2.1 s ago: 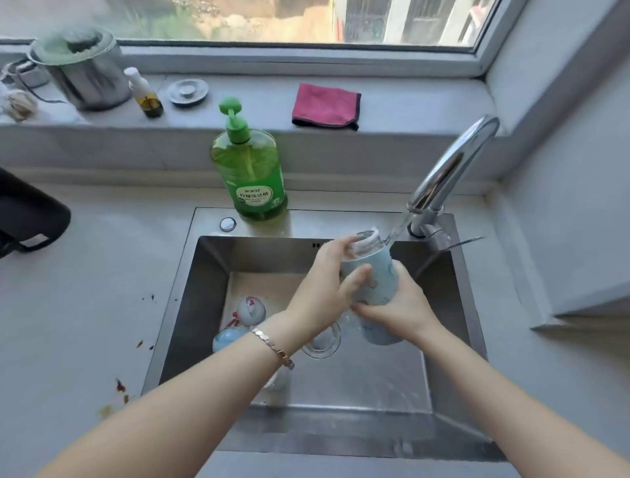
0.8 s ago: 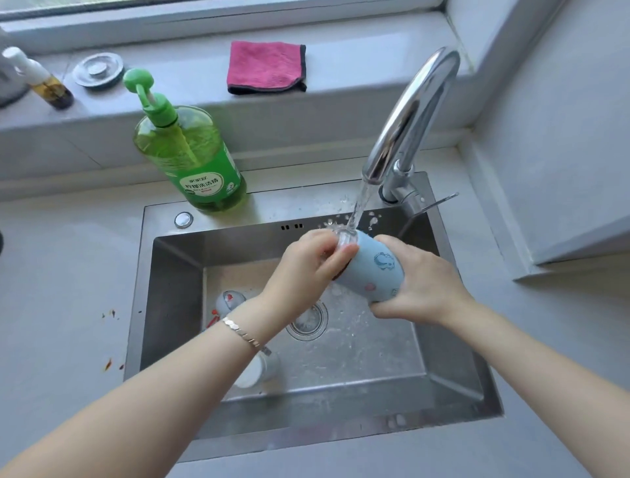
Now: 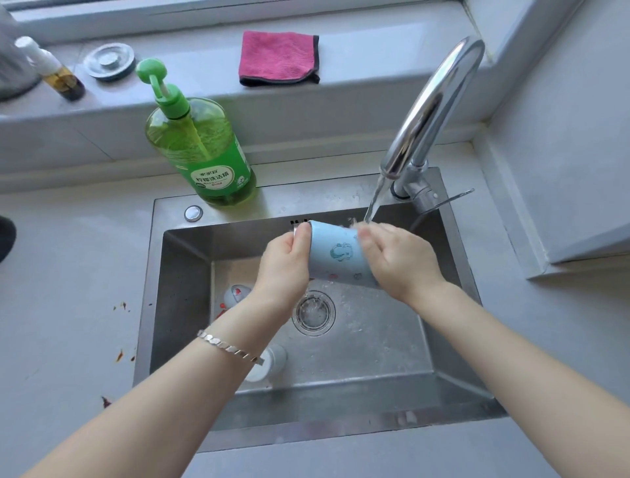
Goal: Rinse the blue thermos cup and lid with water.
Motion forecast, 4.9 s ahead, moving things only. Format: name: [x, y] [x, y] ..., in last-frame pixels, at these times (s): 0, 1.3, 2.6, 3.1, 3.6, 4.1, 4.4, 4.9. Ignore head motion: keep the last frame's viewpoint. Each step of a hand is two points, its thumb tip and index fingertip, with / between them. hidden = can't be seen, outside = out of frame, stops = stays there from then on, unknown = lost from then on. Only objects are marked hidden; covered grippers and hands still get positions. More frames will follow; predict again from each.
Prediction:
light blue thermos cup: [346, 256] [363, 268] [362, 236] [357, 232] [371, 265] [341, 258] [368, 256] [364, 266]
left hand: [308, 213]/[324, 243] [341, 224]/[343, 257] [291, 291]/[302, 291] [294, 291]/[302, 286] [366, 256]/[342, 227] [353, 279]/[330, 223] [302, 293]/[301, 278] [263, 322]/[268, 316]
right hand: [360, 225]/[354, 230] [352, 233]/[335, 235] [345, 257]/[369, 208] [345, 243]/[375, 198] [377, 295]/[384, 260] [320, 287]/[340, 241] [349, 270]/[371, 230] [349, 278]/[363, 239]

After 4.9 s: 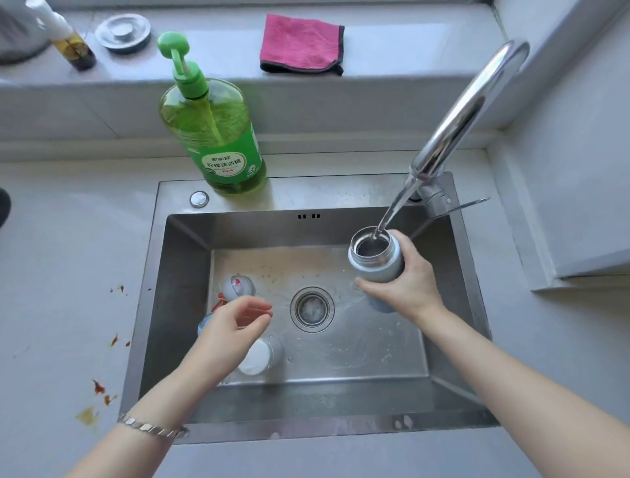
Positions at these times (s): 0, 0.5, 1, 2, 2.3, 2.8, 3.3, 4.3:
light blue thermos cup: [376, 266] [400, 294] [446, 310] [373, 252] [368, 242] [342, 319] [383, 315] [431, 330]
left hand: [268, 316]/[275, 310] [257, 325]/[264, 321] [273, 337]/[279, 334] [258, 331]/[262, 326] [253, 327]/[259, 322] [366, 297]/[347, 258] [344, 277]/[352, 270] [295, 311]/[313, 314]
right hand: [359, 277]/[377, 239] [381, 308]/[388, 271] [423, 330]/[420, 293] [350, 270]/[382, 232] [343, 258]/[377, 219] [327, 343]/[328, 278] [428, 278]/[407, 277] [441, 303]/[449, 248]

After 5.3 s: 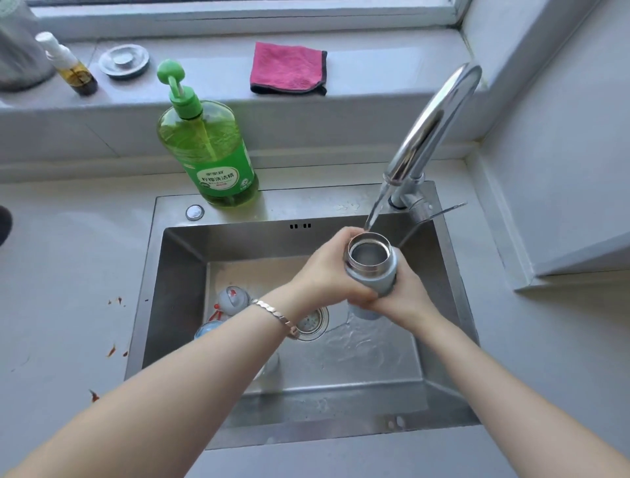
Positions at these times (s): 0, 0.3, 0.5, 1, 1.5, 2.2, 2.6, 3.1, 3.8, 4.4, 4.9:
light blue thermos cup: [370, 272] [368, 258] [374, 285] [415, 346] [195, 335] outside [2, 324] stops
blue domed lid with loop: [208, 330] [208, 330] [208, 330] [208, 330] [208, 330] [208, 330] [208, 330] [223, 340] [362, 257] [381, 234] [359, 244]
left hand: [375, 294]/[372, 238] [311, 286]/[312, 268] [261, 322]/[265, 313] [189, 401]/[194, 395] [130, 418]/[106, 389] outside [107, 340]/[111, 320] [226, 347]/[220, 320] [386, 272]/[367, 229] [370, 212]/[371, 232] [356, 207]/[373, 240]
right hand: [348, 304]/[366, 249] [341, 277]/[365, 233] [364, 311]/[372, 267] [408, 389]/[407, 336] [104, 440]/[124, 340] [176, 356]/[180, 335] [245, 356]/[244, 342] [311, 364]/[306, 354] [364, 234]/[356, 236] [372, 218]/[362, 230] [345, 245]/[353, 212]

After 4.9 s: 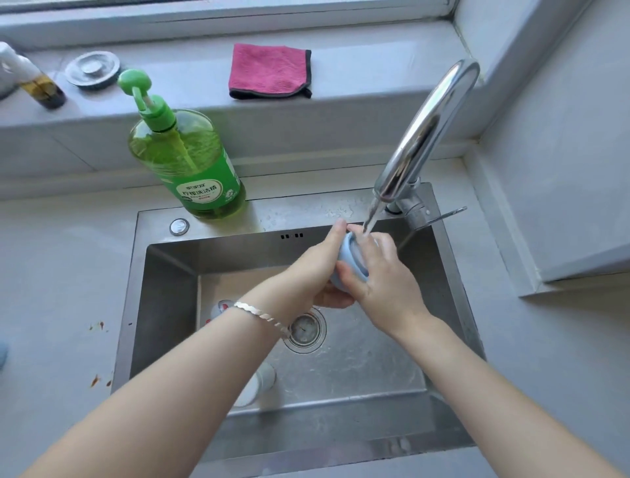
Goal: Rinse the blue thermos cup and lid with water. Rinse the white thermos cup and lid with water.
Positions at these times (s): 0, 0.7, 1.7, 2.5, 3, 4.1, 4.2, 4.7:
blue domed lid with loop: [350, 261] [329, 268] [348, 255] [339, 259] [358, 245] [74, 397] outside [8, 420]
left hand: [346, 220]/[367, 255] [336, 271]/[321, 251] [293, 292]/[296, 255] [293, 278]/[301, 249] [350, 264]/[343, 240] [76, 432]/[16, 413] outside outside
right hand: [334, 265]/[344, 225] [365, 297]/[403, 223] [328, 280]/[348, 232] [348, 236]/[321, 253] [332, 268]/[361, 216] [266, 391]/[256, 367] [234, 401]/[226, 380] [196, 418]/[190, 404]

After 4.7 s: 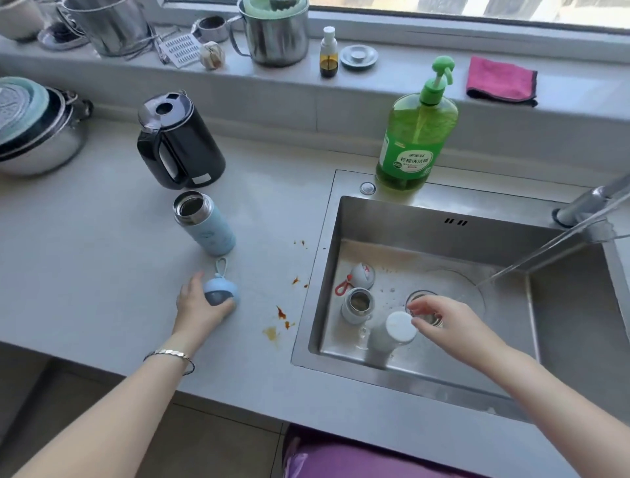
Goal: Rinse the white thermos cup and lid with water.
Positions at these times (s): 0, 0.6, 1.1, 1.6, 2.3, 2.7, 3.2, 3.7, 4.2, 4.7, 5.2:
white patterned thermos cup: [357, 306] [364, 303] [367, 289] [555, 259] [561, 256] [561, 252] [555, 255] [553, 247] [509, 239] [577, 258] [538, 257]
left hand: [231, 301]/[203, 276] [381, 307]/[367, 282] [384, 299]/[377, 274] [567, 255]/[549, 226] [576, 219]/[551, 225] [553, 217]/[542, 227] [577, 219]/[551, 214] [538, 223]/[539, 232] [496, 232]/[497, 243] [583, 247]/[578, 234] [509, 227]/[546, 212]
right hand: [412, 319]/[403, 309] [458, 333]/[451, 323] [492, 331]/[482, 322] [592, 231]/[572, 240] [599, 232]/[583, 237] [574, 214]/[543, 224] [583, 228]/[571, 251] [584, 258]/[600, 227] [534, 233]/[546, 203] [581, 285]/[586, 233] [534, 264]/[559, 237]

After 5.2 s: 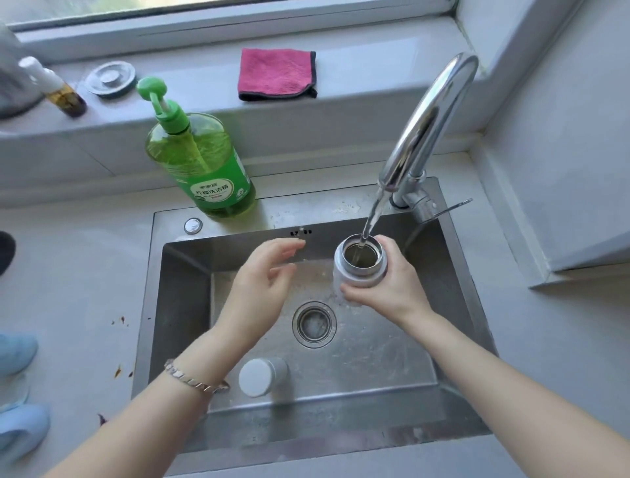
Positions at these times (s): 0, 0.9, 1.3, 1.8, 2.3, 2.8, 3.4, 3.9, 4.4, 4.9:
white patterned thermos cup: [358, 266] [397, 301] [445, 315] [346, 272] [363, 268] [356, 270] [341, 324] [374, 341] [433, 342] [359, 270]
left hand: [291, 263]/[309, 243] [275, 336]/[284, 333] [289, 343]/[297, 344] [277, 339]/[285, 336] [282, 333]/[290, 332] [289, 314]/[297, 304] [326, 275]/[322, 250] [301, 305]/[302, 293] [281, 348]/[288, 342] [266, 348]/[274, 340]
right hand: [340, 287]/[359, 247] [391, 327]/[395, 288] [440, 334]/[434, 299] [329, 287]/[359, 250] [341, 286]/[359, 252] [341, 293]/[355, 254] [321, 351]/[325, 298] [369, 371]/[369, 319] [423, 369]/[422, 329] [337, 287]/[359, 249]

